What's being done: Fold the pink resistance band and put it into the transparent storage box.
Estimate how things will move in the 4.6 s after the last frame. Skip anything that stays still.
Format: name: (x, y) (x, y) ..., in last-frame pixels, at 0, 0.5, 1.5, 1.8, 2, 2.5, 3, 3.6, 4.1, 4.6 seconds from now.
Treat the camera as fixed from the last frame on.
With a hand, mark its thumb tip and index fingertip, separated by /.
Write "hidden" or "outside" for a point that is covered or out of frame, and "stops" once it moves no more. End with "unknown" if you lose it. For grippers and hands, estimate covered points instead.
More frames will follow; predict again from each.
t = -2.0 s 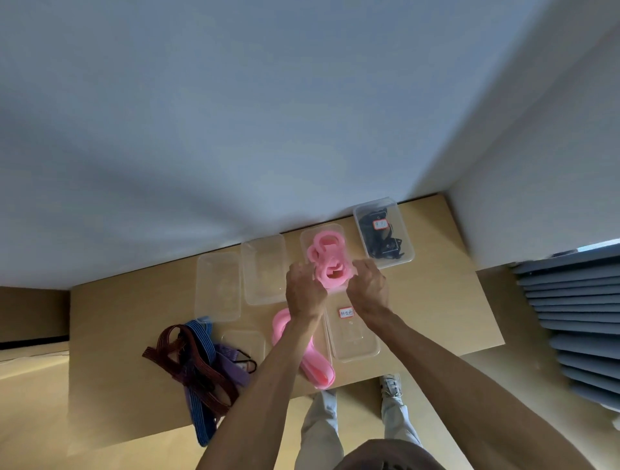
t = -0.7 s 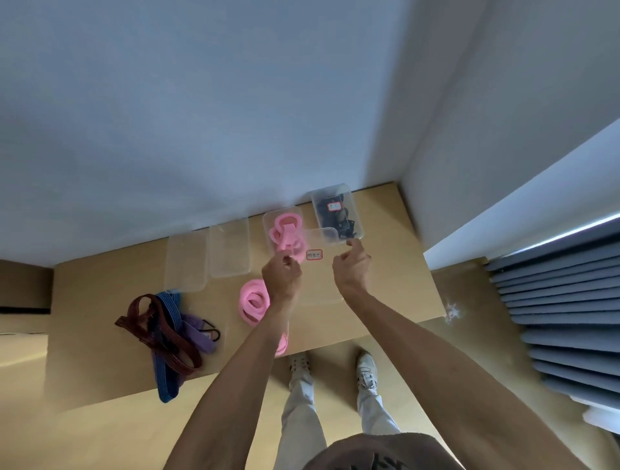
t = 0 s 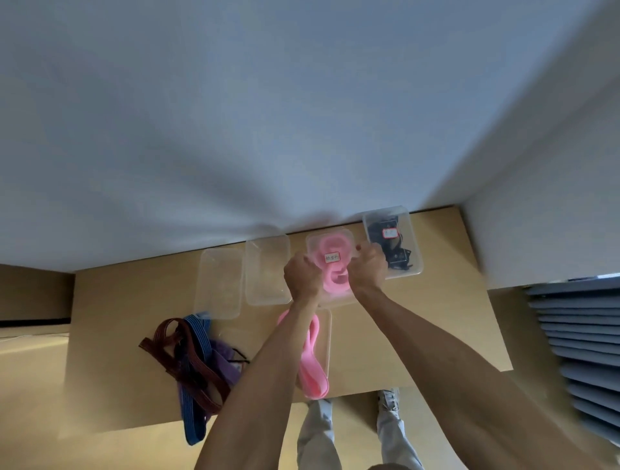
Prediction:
clear plastic lid with label: (334, 266) (332, 257) (331, 262) (335, 264) (335, 264) (336, 260) (338, 260) (343, 258) (346, 259) (349, 259)
clear storage box with pink bands: (332, 264) (332, 264) (331, 265) (335, 267) (335, 266) (336, 263) (338, 262) (343, 260) (346, 261) (349, 261)
clear storage box: (267, 269) (267, 269) (267, 269) (267, 269) (267, 269) (267, 269) (267, 269) (282, 271) (287, 263) (288, 261)
pink figure-eight resistance band: (309, 356) (309, 356) (309, 356) (309, 356) (309, 356) (309, 356) (309, 356) (309, 356) (309, 356) (295, 355)
left hand: (307, 269)/(312, 268) (304, 256)/(308, 254) (325, 293)/(316, 267) (327, 295)/(316, 268) (337, 296)/(322, 257) (344, 281)/(323, 233) (325, 284)/(318, 248) (306, 281)/(301, 277) (294, 274)/(298, 262) (276, 333)/(275, 334)
right hand: (360, 259)/(361, 252) (361, 250)/(354, 248) (345, 279)/(345, 261) (343, 286)/(348, 259) (343, 294)/(345, 254) (335, 269)/(343, 234) (332, 282)/(333, 248) (331, 286)/(330, 253) (335, 287)/(327, 266) (299, 337)/(304, 326)

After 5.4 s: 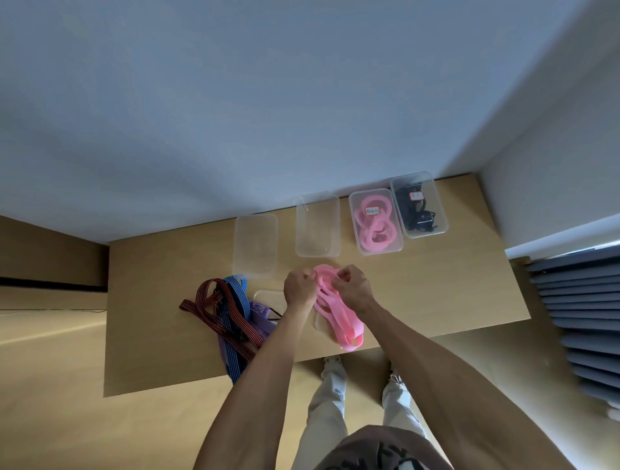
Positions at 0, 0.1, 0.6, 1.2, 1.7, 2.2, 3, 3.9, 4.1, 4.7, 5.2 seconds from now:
pink figure-eight resistance band: (335, 303) (336, 304) (334, 294) (368, 251) (404, 290) (349, 262) (318, 247) (309, 253) (313, 252) (349, 248) (357, 226)
left hand: (310, 276)/(316, 288) (304, 279)/(314, 286) (317, 278)/(317, 275) (339, 250)/(354, 247) (384, 253)/(386, 244) (330, 248)/(327, 244) (274, 245)/(263, 226) (295, 234)/(300, 220) (281, 238)/(288, 228) (353, 243)/(356, 212) (338, 228)/(345, 224)
right hand: (335, 280)/(338, 279) (332, 281)/(335, 280) (348, 274)/(346, 274) (374, 225)/(365, 221) (399, 235)/(398, 252) (369, 230)/(363, 240) (363, 215)/(350, 218) (358, 262)/(350, 270) (373, 249)/(367, 260) (352, 238)/(351, 238) (363, 205)/(355, 237)

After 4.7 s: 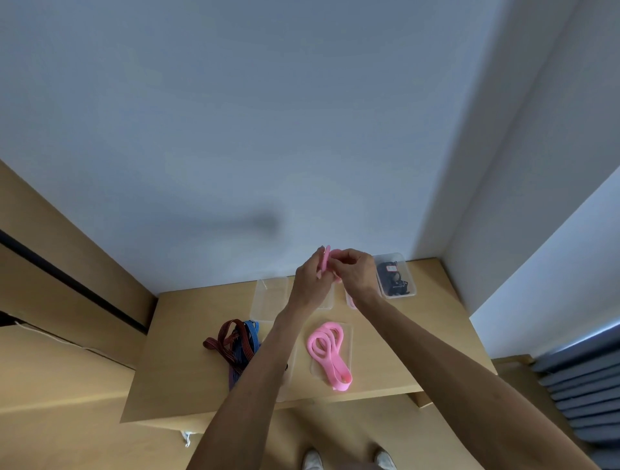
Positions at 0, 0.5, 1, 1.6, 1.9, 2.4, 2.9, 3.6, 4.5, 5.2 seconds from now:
pink figure-eight resistance band: (325, 262) (330, 250) (325, 248) (334, 255) (337, 255) (332, 268) (324, 287) (324, 293) (314, 291) (313, 289)
left hand: (330, 263)/(332, 248) (321, 256)/(327, 255) (328, 244)/(320, 255) (313, 253)/(317, 254) (310, 263)/(313, 262) (312, 290)/(313, 287) (319, 287)/(316, 284) (318, 292)/(315, 287) (308, 296)/(307, 289) (303, 295)/(305, 285)
right hand: (329, 261)/(328, 259) (334, 240)/(331, 261) (332, 241)/(328, 258) (359, 254)/(349, 261) (362, 256)/(356, 253) (357, 247)/(350, 251) (329, 258)/(337, 253) (327, 285)/(330, 278) (324, 296)/(320, 291) (326, 292)/(318, 283)

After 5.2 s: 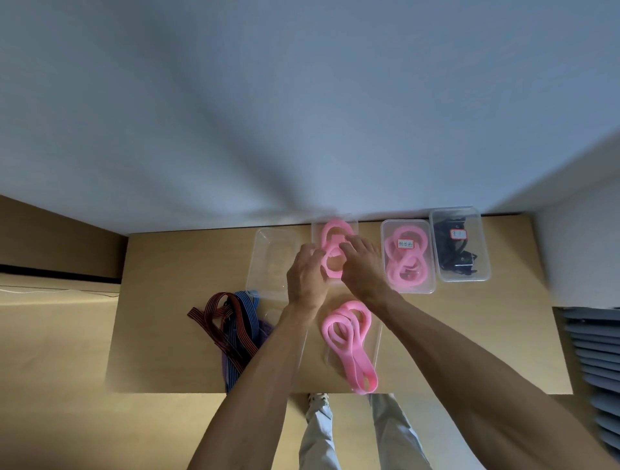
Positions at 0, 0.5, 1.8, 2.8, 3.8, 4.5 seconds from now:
pink figure-eight resistance band: (350, 344) (353, 344) (400, 321) (434, 304) (413, 271) (380, 261)
left hand: (321, 270)/(325, 256) (337, 320)/(340, 318) (384, 318)/(386, 317) (413, 307)/(419, 298) (408, 304)/(401, 259) (370, 255)/(366, 237)
right hand: (355, 266)/(344, 250) (349, 324)/(351, 322) (435, 312)/(434, 307) (451, 274)/(447, 304) (455, 246)/(439, 255) (438, 281)/(405, 300)

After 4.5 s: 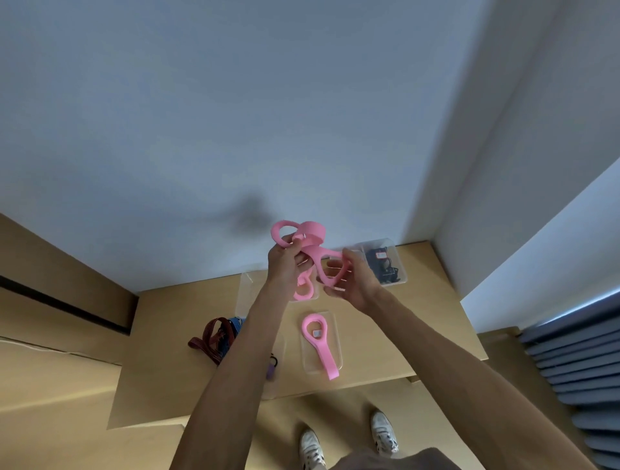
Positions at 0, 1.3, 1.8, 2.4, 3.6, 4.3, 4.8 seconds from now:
pink figure-eight resistance band: (311, 248) (315, 245) (317, 247) (314, 258) (329, 286) (313, 288) (300, 281)
left hand: (303, 242)/(302, 237) (314, 238)/(312, 257) (298, 256)/(298, 258) (281, 272)/(289, 265) (326, 292)/(324, 294) (307, 293)/(305, 288) (294, 280)/(291, 279)
right hand: (341, 252)/(328, 268) (315, 230)/(311, 254) (338, 255)/(328, 256) (347, 238)/(338, 243) (326, 276)/(324, 273) (313, 278)/(322, 271) (307, 276)/(302, 267)

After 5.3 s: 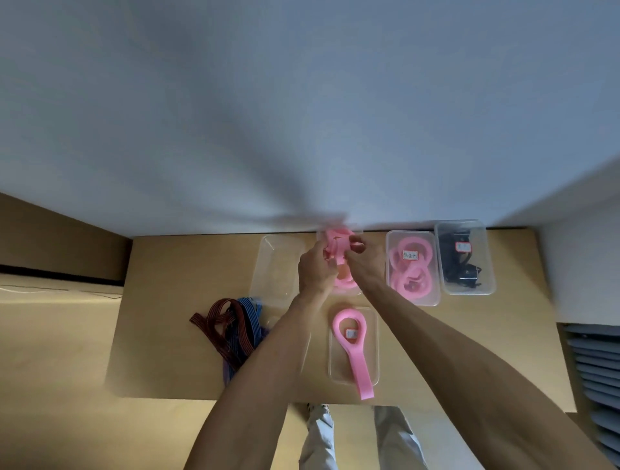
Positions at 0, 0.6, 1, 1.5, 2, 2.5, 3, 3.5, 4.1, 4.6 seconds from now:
pink figure-eight resistance band: (355, 351) (355, 351) (355, 351) (355, 351) (355, 351) (355, 351) (355, 351) (362, 349) (359, 338) (351, 306)
left hand: (333, 258)/(332, 248) (332, 273)/(332, 253) (334, 267)/(330, 246) (331, 265)/(330, 254) (343, 264)/(344, 257) (323, 291)/(329, 286) (341, 322)/(336, 318) (334, 322)/(345, 319) (338, 325)/(342, 325) (328, 315)/(333, 299)
right hand: (350, 256)/(346, 245) (358, 272)/(347, 260) (348, 268)/(345, 254) (352, 270)/(345, 255) (357, 275)/(347, 265) (382, 294)/(372, 280) (353, 342)/(369, 330) (372, 334)/(374, 333) (365, 331)/(369, 325) (381, 288)/(377, 287)

